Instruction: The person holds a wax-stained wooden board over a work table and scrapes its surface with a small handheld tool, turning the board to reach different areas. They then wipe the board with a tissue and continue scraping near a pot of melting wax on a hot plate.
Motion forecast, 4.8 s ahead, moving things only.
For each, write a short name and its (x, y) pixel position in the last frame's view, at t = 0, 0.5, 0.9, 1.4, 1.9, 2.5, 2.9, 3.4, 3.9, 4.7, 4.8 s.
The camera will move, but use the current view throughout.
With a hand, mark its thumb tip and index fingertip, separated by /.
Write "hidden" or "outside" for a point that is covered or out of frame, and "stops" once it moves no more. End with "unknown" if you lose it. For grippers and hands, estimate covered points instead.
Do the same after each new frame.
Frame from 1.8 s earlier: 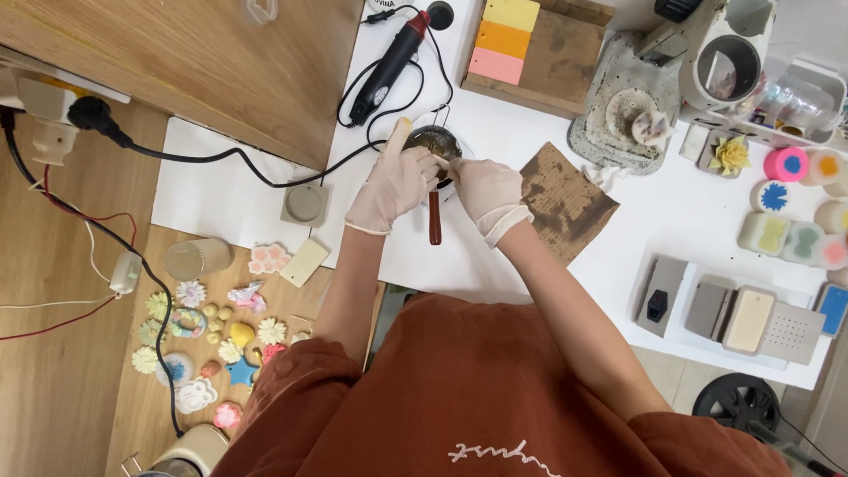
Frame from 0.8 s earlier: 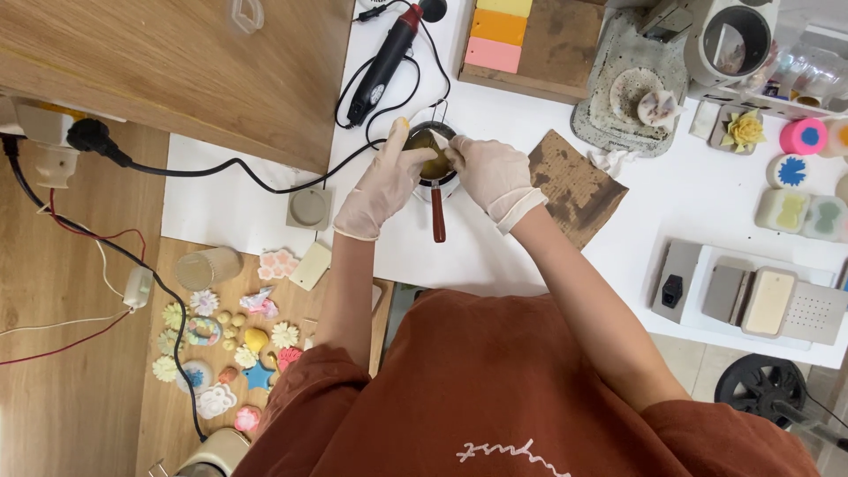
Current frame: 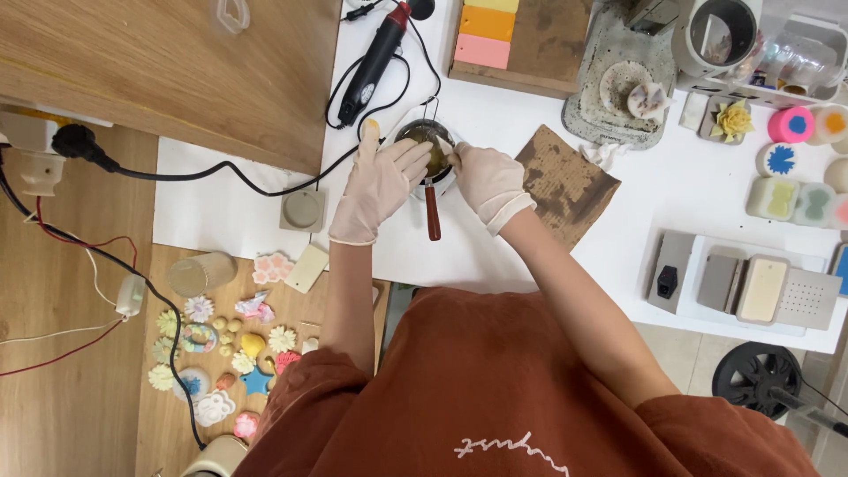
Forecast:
yellow scraping tool with white tips: (448, 150) (511, 156) (477, 186) (503, 213) stops
crumpled white tissue: (602, 154) (602, 154) (602, 154) (602, 154) (591, 146) (483, 155) (430, 300) (441, 136) (430, 140) (385, 145) (384, 144)
left hand: (366, 124)/(421, 140) (341, 158)/(375, 155) (348, 257)/(365, 249) (438, 258)/(455, 252) (443, 258)/(462, 253) (428, 272)/(441, 267) (409, 300)/(423, 298) (380, 242)/(391, 238) (385, 186)/(399, 189) (377, 205)/(404, 215) (378, 205)/(404, 215)
right hand: (447, 157)/(458, 158) (510, 159)/(511, 166) (474, 187)/(476, 187) (519, 181)/(532, 177) (570, 142)/(578, 137) (480, 156)/(476, 142) (445, 298)/(444, 296) (452, 153)/(460, 142) (438, 164)/(448, 153) (415, 173)/(422, 168) (416, 173)/(421, 169)

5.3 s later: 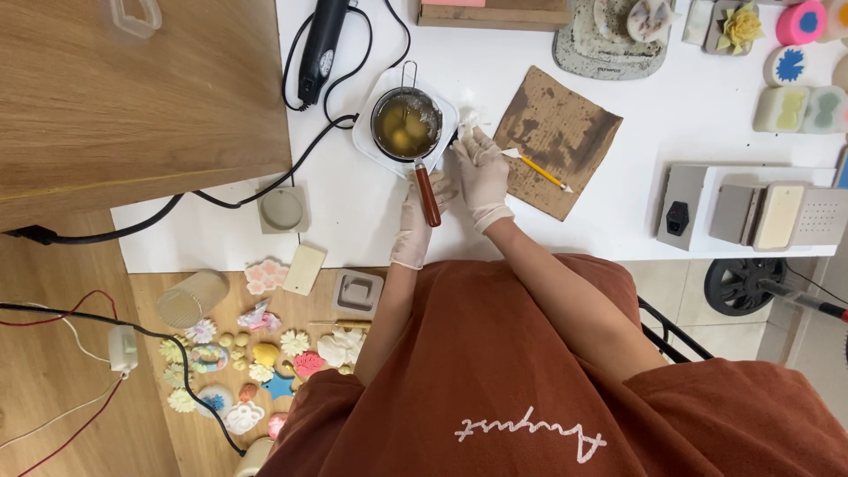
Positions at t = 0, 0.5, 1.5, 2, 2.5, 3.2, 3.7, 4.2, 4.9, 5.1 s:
crumpled white tissue: (470, 123) (463, 123) (478, 128) (489, 113) (483, 107) (481, 84) (480, 93) (484, 100) (497, 95) (507, 99)
left hand: (407, 176)/(440, 173) (421, 181)/(444, 175) (438, 182)/(457, 166) (457, 179)/(477, 165) (472, 190)/(487, 176) (473, 189)/(488, 173) (470, 188)/(487, 172) (474, 187)/(492, 170) (481, 135)/(489, 124) (478, 115)/(484, 107)
right hand: (459, 146)/(469, 135) (458, 132)/(458, 128) (464, 146)/(474, 139) (479, 135)/(490, 119) (475, 111)/(493, 100) (474, 88)/(478, 88) (467, 101)/(481, 90) (477, 110)/(491, 96) (489, 101)/(497, 93) (503, 101)/(505, 103)

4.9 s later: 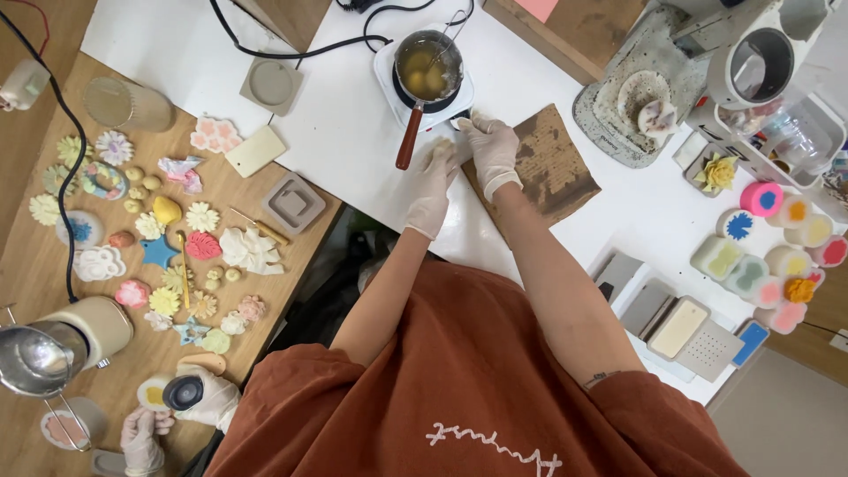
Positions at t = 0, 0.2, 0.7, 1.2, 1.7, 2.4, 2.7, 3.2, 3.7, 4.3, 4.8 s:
crumpled white tissue: (469, 123) (475, 132) (488, 119) (490, 117) (485, 117) (483, 114) (485, 123) (475, 120) (487, 121) (486, 124) (484, 135)
left hand: (439, 150)/(450, 144) (445, 131)/(452, 128) (449, 135)/(460, 132) (451, 134)/(459, 131) (448, 132)/(457, 130) (451, 129)/(459, 128) (450, 129)/(460, 129) (447, 130)/(462, 131) (447, 131)/(457, 131) (445, 130)/(457, 127) (443, 128)/(453, 125)
right hand: (460, 125)/(470, 122) (471, 132)/(472, 135) (475, 128)/(477, 129) (476, 126)/(477, 128) (473, 130)/(477, 121) (479, 119)/(478, 115) (476, 127)/(471, 134) (471, 124)/(471, 120) (472, 129)/(471, 126) (478, 128)/(472, 131) (482, 129)/(480, 136)

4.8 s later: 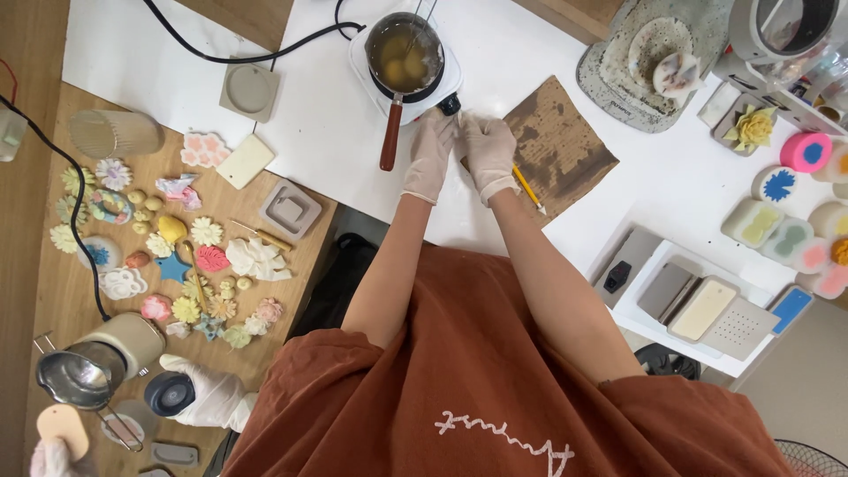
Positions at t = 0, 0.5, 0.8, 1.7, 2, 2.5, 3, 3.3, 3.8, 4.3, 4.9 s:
crumpled white tissue: (470, 117) (475, 110) (474, 111) (470, 113) (475, 109) (475, 114) (474, 106) (464, 127) (470, 104) (468, 91) (469, 100)
left hand: (430, 111)/(444, 105) (415, 121)/(438, 114) (425, 123)/(442, 113) (446, 113)/(450, 110) (447, 111)/(452, 111) (445, 112)/(453, 109) (448, 115)/(453, 110) (445, 111)/(458, 108) (445, 110)/(453, 105) stops
right hand: (466, 110)/(468, 117) (457, 127)/(462, 120) (444, 153)/(452, 161) (471, 111)/(469, 109) (471, 119)/(471, 115) (469, 121)/(471, 113) (473, 111)/(473, 103) (464, 126)/(462, 121) (468, 108)/(463, 105) (466, 99)/(465, 98) (464, 113)/(466, 109)

